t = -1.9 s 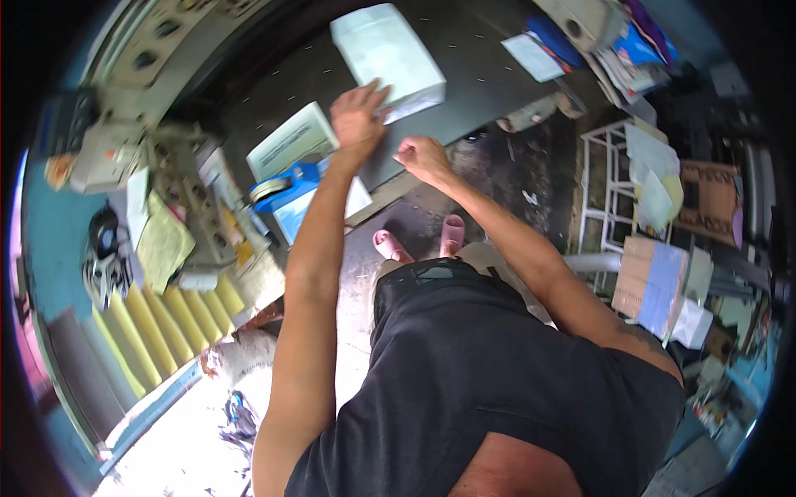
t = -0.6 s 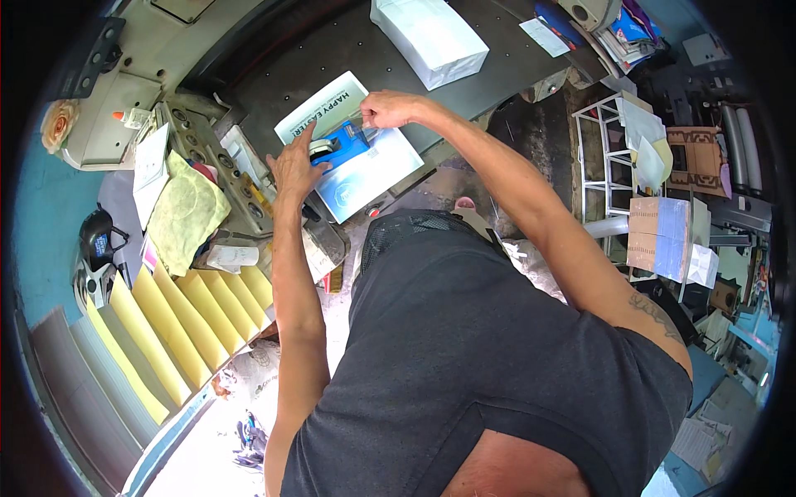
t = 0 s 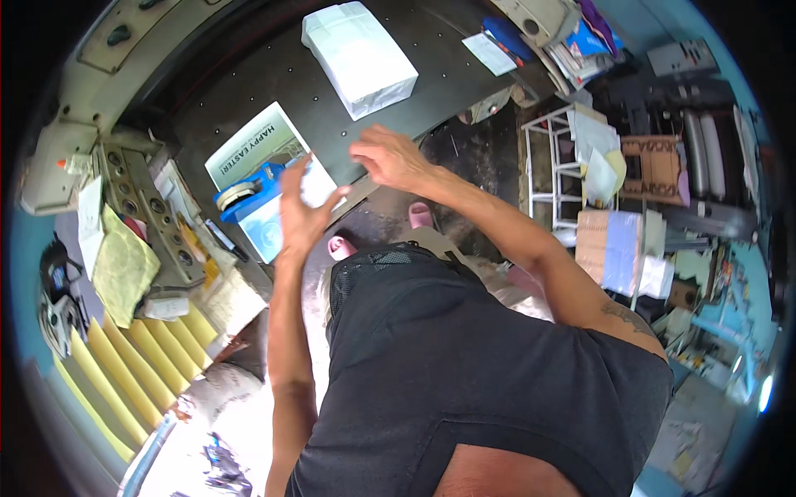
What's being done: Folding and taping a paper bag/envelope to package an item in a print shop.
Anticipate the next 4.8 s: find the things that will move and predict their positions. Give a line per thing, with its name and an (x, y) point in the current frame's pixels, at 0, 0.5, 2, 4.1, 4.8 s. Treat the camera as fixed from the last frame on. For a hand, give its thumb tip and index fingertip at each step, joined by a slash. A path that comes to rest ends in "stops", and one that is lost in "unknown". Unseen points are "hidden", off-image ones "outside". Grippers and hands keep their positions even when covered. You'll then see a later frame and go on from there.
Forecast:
strip of clear tape: (353, 166) (411, 101) (397, 81) hidden hidden
left hand: (348, 190)/(313, 155) (407, 102)/(406, 102) (393, 83)/(379, 101) (367, 143)/(355, 101) (388, 107)/(369, 66)
right hand: (362, 159)/(359, 158) (415, 95)/(403, 70) (407, 75)/(416, 62) (391, 129)/(389, 102) (394, 101)/(412, 68)

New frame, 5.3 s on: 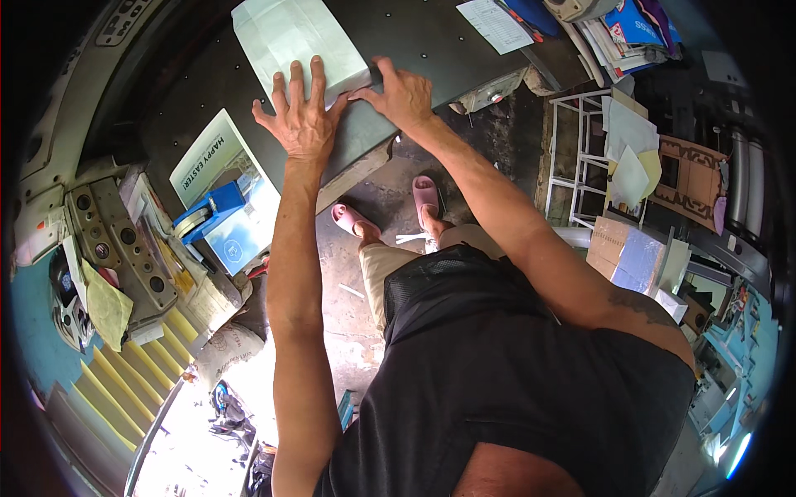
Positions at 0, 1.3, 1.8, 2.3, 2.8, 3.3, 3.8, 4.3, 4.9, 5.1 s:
strip of clear tape: hidden hidden hidden (249, 163) (320, 127) (311, 116) (308, 116) hidden hidden hidden
left hand: (347, 95)/(320, 58) (266, 263)/(247, 245) (228, 242)/(204, 225) (218, 232)/(201, 204) (299, 122)/(295, 88) (299, 125)/(305, 90) (301, 114)/(304, 91) (286, 120)/(267, 86) (276, 30)/(294, 36) (276, 38)/(284, 40)
right hand: (353, 96)/(375, 62) (232, 190)/(227, 173) (217, 184)/(223, 175) (260, 169)/(263, 161) (322, 129)/(334, 77) (309, 115)/(328, 71) (306, 115)/(342, 71) (349, 102)/(377, 53) (304, 2)/(300, 29) (312, 9)/(320, 19)

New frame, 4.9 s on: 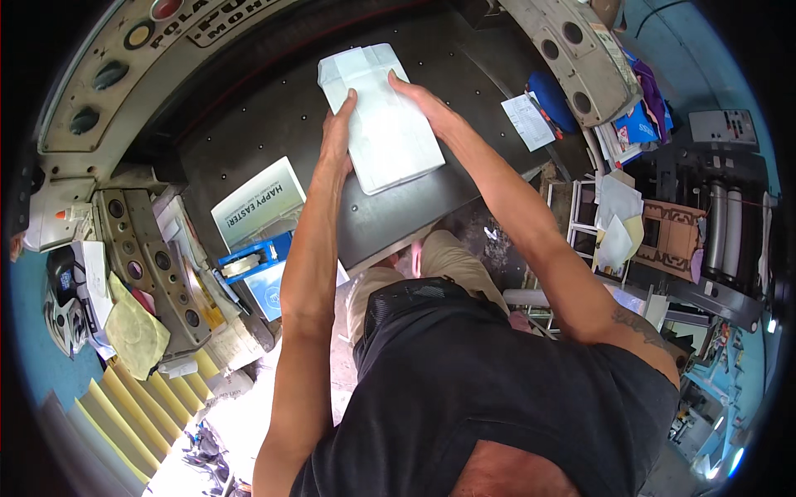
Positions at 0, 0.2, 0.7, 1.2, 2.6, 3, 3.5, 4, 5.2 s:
white paper-wrapped package: (379, 118) (383, 121) (386, 125) (392, 132) (371, 156) (390, 130) (403, 148) (418, 160) (400, 140)
left hand: (354, 93)/(359, 100) (355, 103)/(352, 103) (385, 189)/(336, 131) (324, 128)/(295, 144) (371, 213)/(357, 189) (380, 183)/(358, 138) (418, 113)/(403, 107) (435, 79)/(421, 54) (331, 137)/(348, 111)
right hand: (386, 74)/(368, 96) (393, 84)/(387, 89) (435, 158)/(430, 52) (443, 89)/(460, 87) (444, 185)/(417, 95) (436, 176)/(432, 101) (424, 163)/(422, 161) (453, 210)/(444, 209) (458, 110)/(412, 98)

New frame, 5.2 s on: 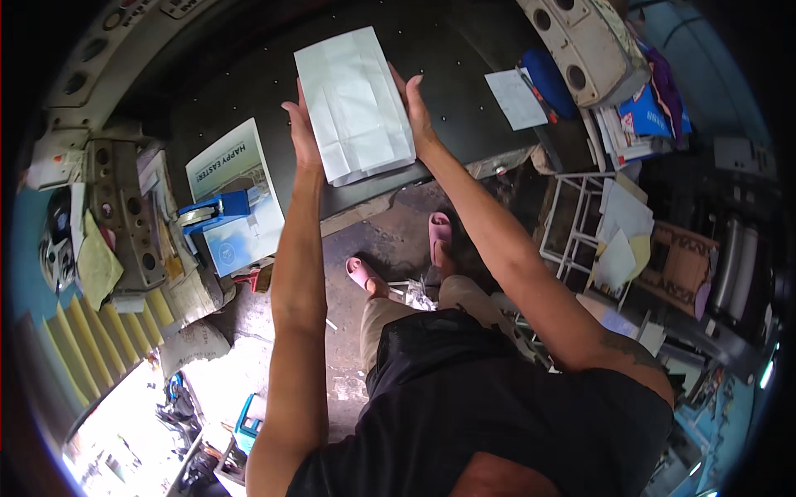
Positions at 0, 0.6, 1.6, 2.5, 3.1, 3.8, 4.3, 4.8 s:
small white paper slip: (516, 98) (516, 98) (512, 98) (437, 222) (370, 163) (357, 146) (337, 124) (349, 141)
left hand: (277, 100)/(309, 78) (265, 157)/(290, 123) (477, 134)/(464, 103) (380, 238)/(402, 233) (309, 200)/(336, 194) (323, 217)/(337, 178) (319, 205)/(331, 165) (327, 187)/(323, 131)
right hand: (415, 72)/(375, 64) (443, 99)/(404, 95) (530, 109)/(538, 96) (440, 219)/(429, 209) (370, 158)/(368, 155) (365, 148)/(364, 140) (353, 125)/(353, 116) (348, 153)/(365, 142)

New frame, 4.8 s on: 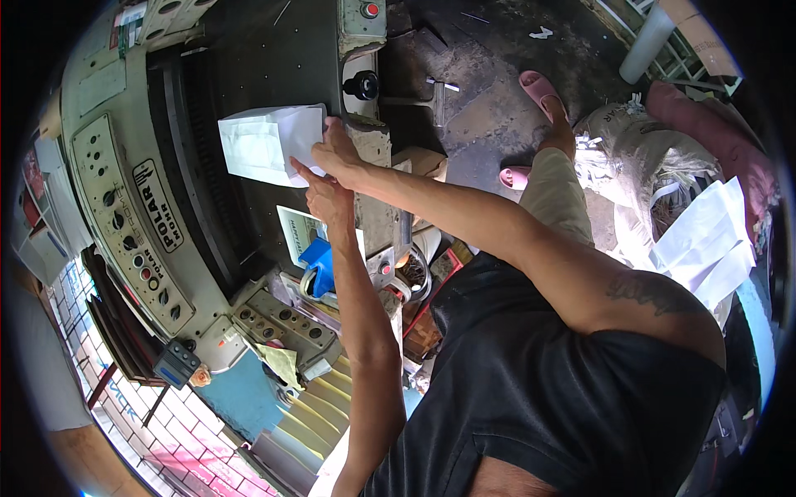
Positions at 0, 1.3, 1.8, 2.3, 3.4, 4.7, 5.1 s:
left hand: (340, 169)/(287, 159) (329, 169)/(285, 156) (335, 165)/(327, 184) (329, 163)/(331, 177) (338, 162)/(325, 172) (298, 199)/(296, 181) (292, 181)/(288, 172)
right hand: (310, 145)/(319, 124) (287, 142)/(291, 140) (307, 141)/(315, 124) (329, 81)/(322, 80) (330, 112)/(310, 128) (281, 78)/(281, 97) (289, 93)/(286, 119)

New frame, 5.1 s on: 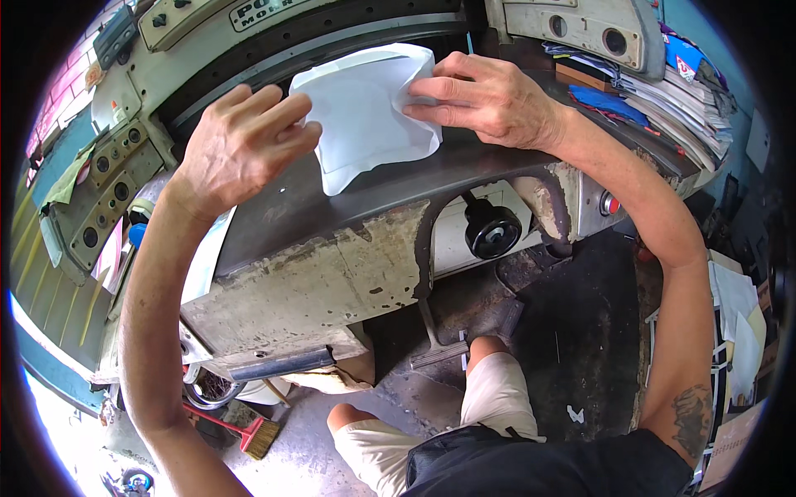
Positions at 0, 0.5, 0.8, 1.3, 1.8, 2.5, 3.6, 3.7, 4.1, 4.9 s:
white paper-wrapped package: (364, 114) (365, 114) (366, 115) (361, 109) (364, 112) (367, 98) (360, 94) (375, 97) (361, 113) (361, 111)
left hand: (292, 139)/(310, 123) (308, 144)/(307, 133) (294, 198)/(301, 166) (304, 187)/(339, 162) (318, 187)/(339, 158) (428, 147)/(400, 152) (405, 111)/(402, 139) (387, 100)/(382, 129) (289, 204)/(325, 172) (316, 177)/(342, 152)
right hand: (452, 112)/(408, 110) (454, 116)/(422, 117) (444, 132)/(448, 114) (429, 128)/(422, 128) (463, 143)/(412, 141) (485, 128)/(433, 127) (474, 133)/(421, 135) (473, 138)/(419, 145) (478, 147)/(408, 149) (478, 150)/(402, 158)

